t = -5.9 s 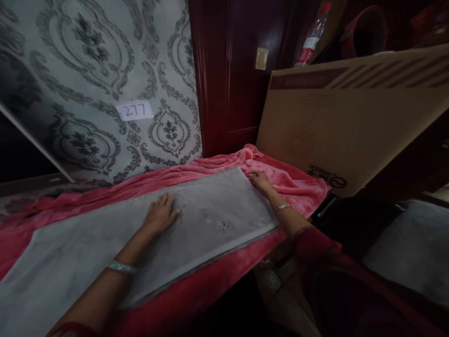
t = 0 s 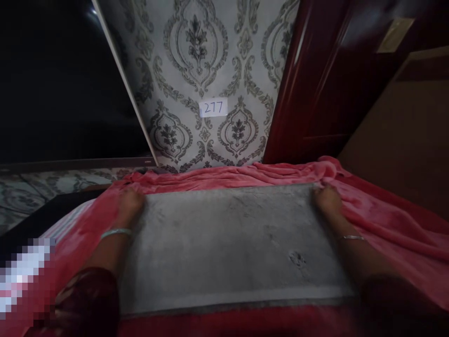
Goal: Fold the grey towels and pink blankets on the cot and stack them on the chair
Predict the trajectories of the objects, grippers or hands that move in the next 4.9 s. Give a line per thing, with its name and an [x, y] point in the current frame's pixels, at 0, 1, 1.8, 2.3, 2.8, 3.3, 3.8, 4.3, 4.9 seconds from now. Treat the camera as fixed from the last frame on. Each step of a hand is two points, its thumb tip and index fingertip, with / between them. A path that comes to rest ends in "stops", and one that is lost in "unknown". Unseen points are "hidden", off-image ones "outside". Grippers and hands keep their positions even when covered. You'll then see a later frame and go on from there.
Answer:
grey towel: [232, 243] [236, 243] [217, 232] stops
right hand: [305, 186]/[311, 180] [306, 198]/[309, 189] [236, 248]/[229, 228] [216, 270]/[209, 245] [238, 281]/[229, 251] [294, 245]/[287, 222] [316, 235]/[307, 220] [326, 240]/[328, 225] [295, 195]/[298, 185]

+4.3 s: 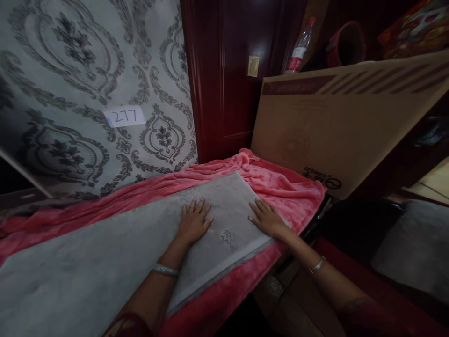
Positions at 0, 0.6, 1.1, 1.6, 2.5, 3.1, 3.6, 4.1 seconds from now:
left hand: [210, 218]/[210, 204] [211, 219]/[212, 205] [206, 207]/[207, 196] [215, 205]/[215, 195] [223, 192]/[224, 185] [222, 202]/[223, 194] [187, 239]/[189, 220] [185, 323]/[193, 279]
right hand: [248, 215]/[249, 203] [225, 188]/[226, 179] [225, 188]/[227, 180] [228, 184]/[226, 179] [225, 197]/[225, 187] [243, 216]/[236, 205] [226, 218]/[222, 206] [238, 243]/[232, 232]

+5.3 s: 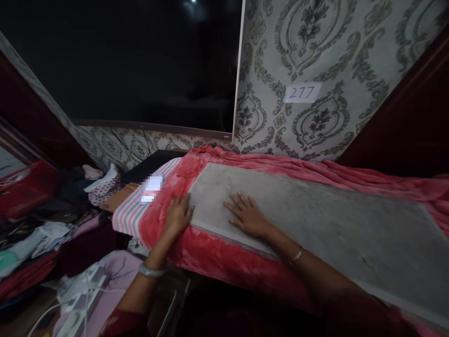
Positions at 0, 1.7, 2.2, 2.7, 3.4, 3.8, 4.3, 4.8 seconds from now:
grey towel: [302, 225] [296, 221] [297, 216] [329, 231] [323, 225] [324, 224] [333, 224] [327, 223]
left hand: [191, 205]/[188, 194] [193, 194]/[191, 190] [231, 172]/[236, 170] [318, 240]/[325, 233] [261, 197]/[256, 190] [269, 202]/[258, 189] [266, 248]/[264, 212] [246, 236]/[265, 223]
right hand: [230, 220]/[225, 204] [270, 219]/[263, 215] [286, 204]/[277, 197] [311, 210]/[306, 211] [329, 208]/[321, 197] [328, 213]/[328, 198] [330, 219]/[329, 206] [326, 217]/[328, 203]

